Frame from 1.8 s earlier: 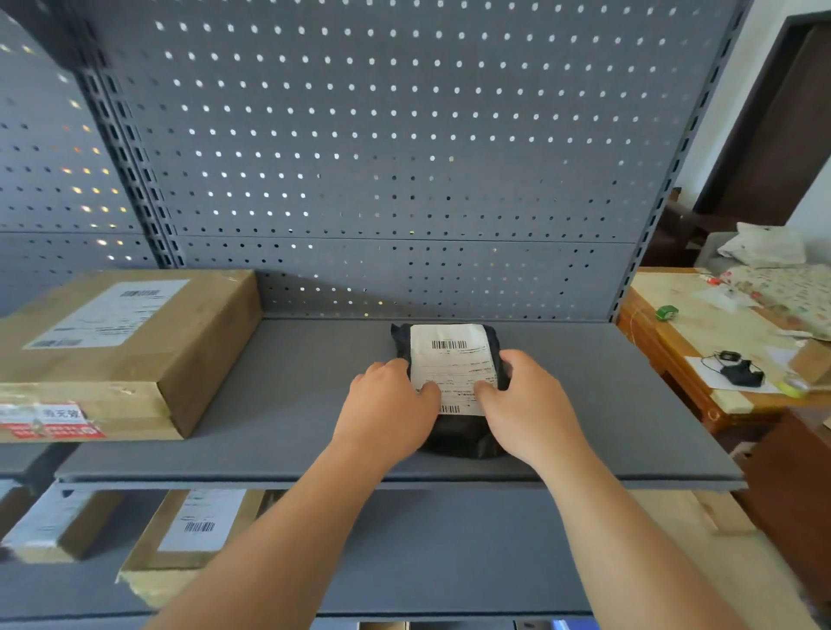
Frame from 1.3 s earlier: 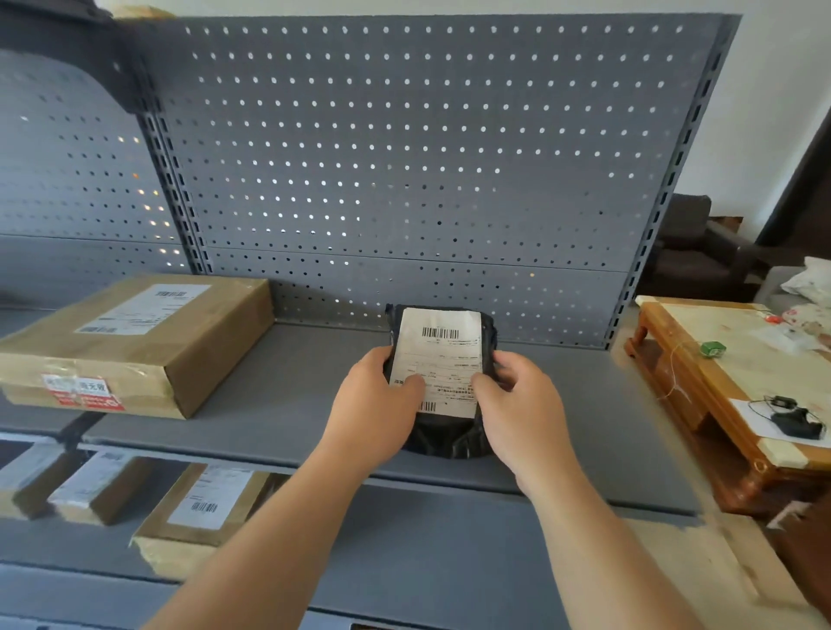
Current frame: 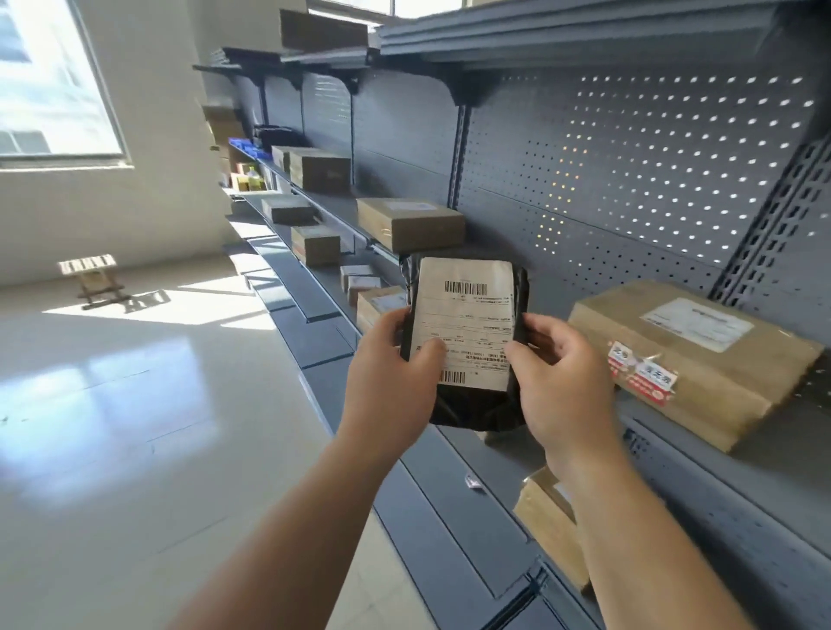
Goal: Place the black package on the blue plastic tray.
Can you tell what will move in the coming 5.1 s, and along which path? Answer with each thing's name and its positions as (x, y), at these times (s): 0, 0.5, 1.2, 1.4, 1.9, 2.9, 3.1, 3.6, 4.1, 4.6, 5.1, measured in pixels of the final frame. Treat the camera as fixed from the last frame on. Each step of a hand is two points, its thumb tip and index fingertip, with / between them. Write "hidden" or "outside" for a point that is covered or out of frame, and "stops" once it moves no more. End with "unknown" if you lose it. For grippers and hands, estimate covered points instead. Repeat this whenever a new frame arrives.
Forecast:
black plastic package with white label: (465, 340) (268, 311) (210, 237) (186, 231) (164, 201) (151, 163) (143, 156) (156, 149) (165, 136) (186, 126) (226, 123)
left hand: (432, 333)/(421, 305) (230, 308)/(224, 288) (189, 230)/(180, 219) (166, 223)/(156, 214) (141, 191)/(137, 183) (137, 156)/(132, 153) (128, 149)/(124, 144) (143, 141)/(140, 139) (155, 131)/(153, 127) (176, 121)/(175, 116) (214, 115)/(216, 112)
right hand: (511, 335)/(511, 316) (296, 298)/(297, 283) (235, 225)/(231, 217) (211, 219)/(207, 210) (182, 191)/(178, 184) (164, 156)/(161, 152) (155, 149)/(152, 144) (165, 142)/(162, 137) (173, 131)/(172, 127) (190, 121)/(189, 116) (221, 116)/(226, 112)

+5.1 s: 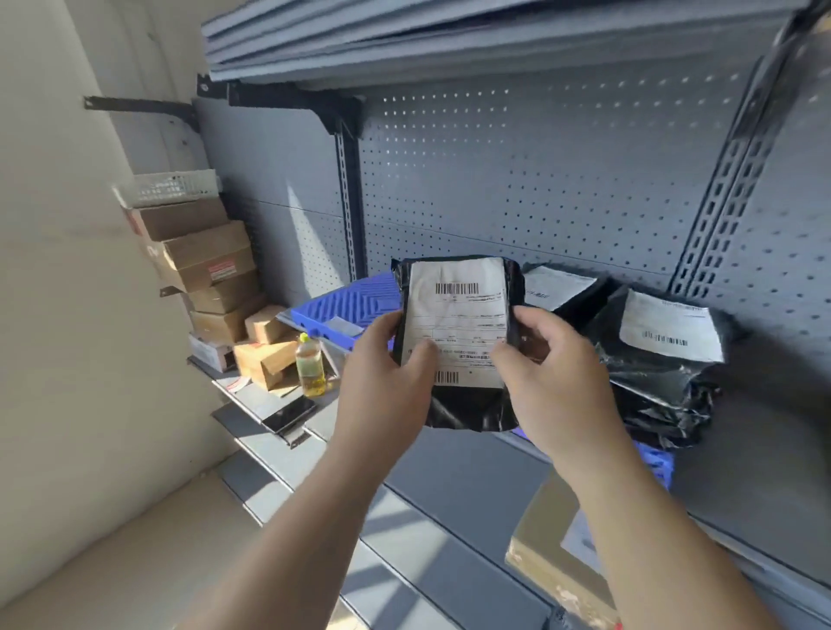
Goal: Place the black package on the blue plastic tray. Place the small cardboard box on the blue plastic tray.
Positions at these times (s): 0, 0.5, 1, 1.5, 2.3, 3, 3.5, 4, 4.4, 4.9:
black plastic package with white label: (458, 340) (538, 261) (551, 268) (546, 278) (561, 281) (561, 281) (561, 281) hidden hidden hidden
left hand: (423, 336)/(408, 304) (503, 248)/(512, 235) (518, 247)/(530, 244) (516, 251)/(525, 235) (521, 258)/(534, 230) (753, 378)/(765, 323) outside unknown
right hand: (495, 342)/(500, 307) (568, 260)/(571, 232) (557, 254)/(567, 238) (554, 254)/(588, 238) (598, 264)/(633, 245) outside unknown

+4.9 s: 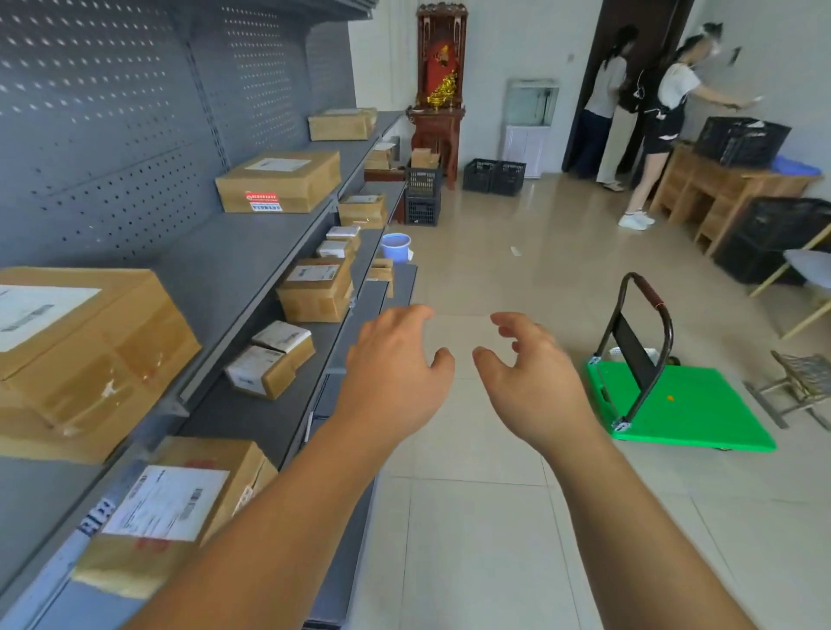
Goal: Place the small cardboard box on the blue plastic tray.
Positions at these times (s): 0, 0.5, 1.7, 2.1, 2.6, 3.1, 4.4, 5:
small cardboard box with white label: (260, 372) (260, 372) (260, 372) (260, 372) (260, 372) (260, 372) (265, 370) (283, 351)
small cardboard box with white label: (284, 343) (284, 343) (284, 343) (284, 343) (284, 343) (285, 342) (282, 354) (300, 334)
left hand: (443, 344)/(430, 304) (477, 268)/(464, 246) (412, 202)/(403, 194) (372, 228)/(359, 223) (321, 280)/(300, 279) (300, 320)/(280, 325) (295, 349)/(263, 352) (309, 323)/(279, 332)
right hand: (481, 346)/(492, 311) (505, 264)/(511, 245) (425, 193)/(423, 185) (377, 213)/(370, 207) (322, 265)/(312, 262) (307, 305)/(300, 305) (292, 342)/(277, 325) (315, 315)/(298, 302)

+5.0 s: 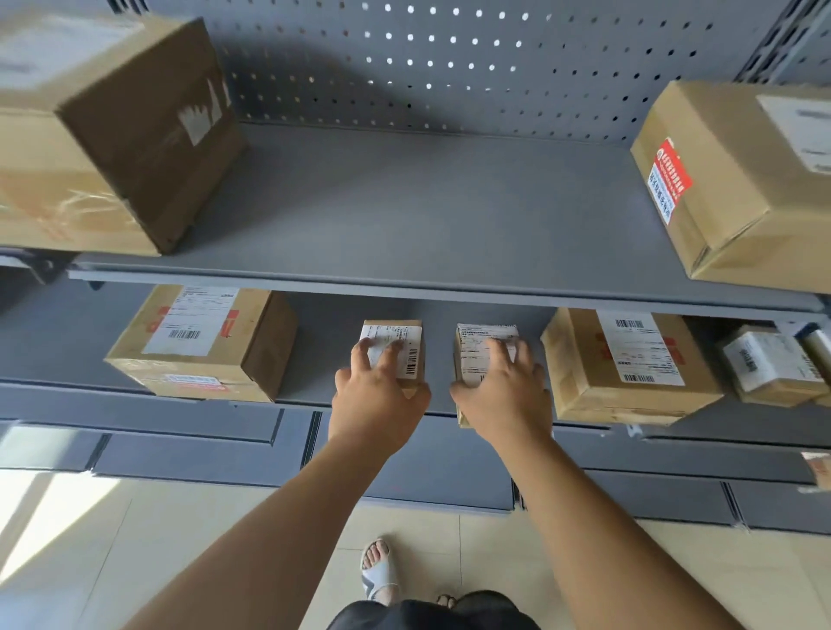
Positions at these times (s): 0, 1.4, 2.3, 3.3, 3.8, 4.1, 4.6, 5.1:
small cardboard box with white label: (392, 355) outside hidden hidden hidden hidden outside outside
small cardboard box with white label: (486, 365) outside hidden hidden hidden outside outside outside
left hand: (421, 379)/(399, 339) outside unknown
right hand: (457, 383)/(488, 344) outside unknown

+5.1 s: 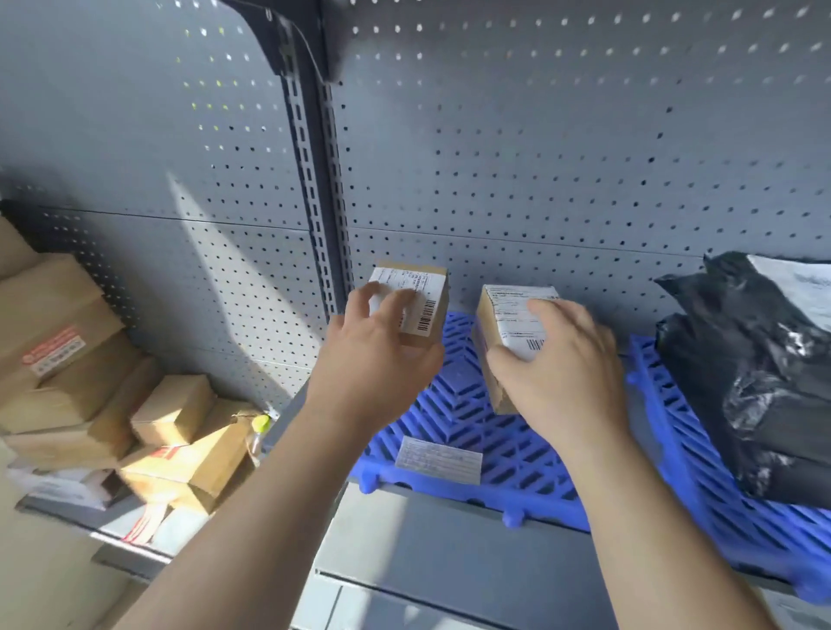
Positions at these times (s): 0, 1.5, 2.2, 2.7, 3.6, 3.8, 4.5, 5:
small cardboard box with white label: (408, 304) (386, 334) hidden hidden hidden hidden hidden hidden
small cardboard box with white label: (519, 340) (524, 363) (524, 363) hidden hidden hidden hidden hidden
left hand: (439, 338)/(411, 284) (531, 384)/(518, 317) unknown
right hand: (500, 349)/(528, 313) (578, 389)/(626, 356) unknown

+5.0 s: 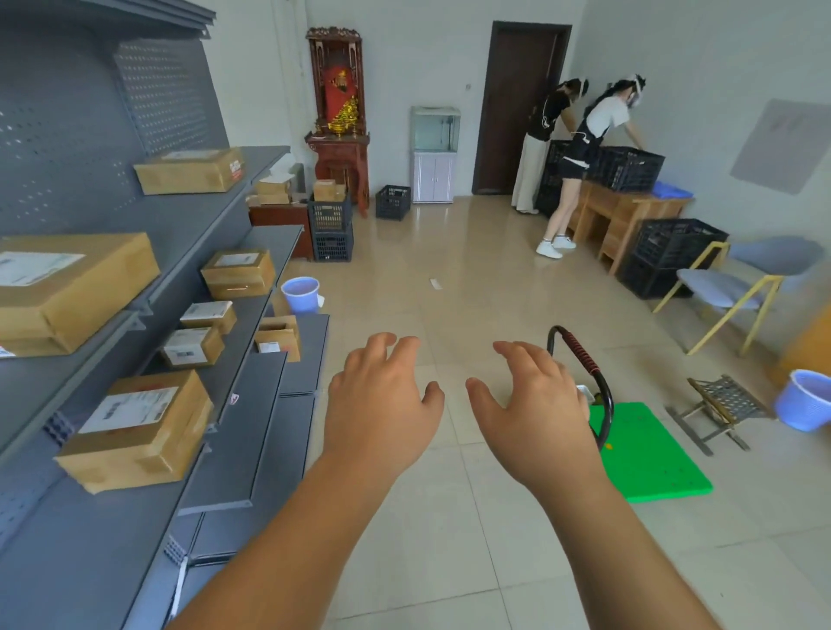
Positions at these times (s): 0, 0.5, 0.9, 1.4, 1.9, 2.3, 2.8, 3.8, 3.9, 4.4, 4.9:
small cardboard box with white label: (192, 346) (192, 346) (192, 346) (192, 346) (192, 346) (192, 346) (192, 346) (187, 340) (185, 343) (191, 341) (197, 327)
small cardboard box with white label: (209, 317) (209, 317) (209, 317) (209, 317) (209, 317) (209, 317) (209, 317) (206, 314) (204, 316) (211, 315) (210, 300)
left hand: (431, 379)/(415, 338) (429, 267)/(415, 245) (390, 243)/(375, 227) (350, 211)/(341, 202) (311, 209)/(300, 206) (265, 237)/(244, 234) (232, 270)/(207, 274) (214, 314)/(184, 323) (213, 317)/(182, 325) (216, 316)/(191, 325) (222, 296)/(195, 306)
right hand: (473, 378)/(495, 341) (454, 264)/(467, 248) (411, 242)/(417, 230) (366, 215)/(374, 207) (324, 206)/(324, 202) (266, 225)/(259, 221) (228, 266)/(221, 264) (211, 310)/(197, 300) (211, 314)/(196, 303) (219, 308)/(201, 303) (225, 290)/(202, 288)

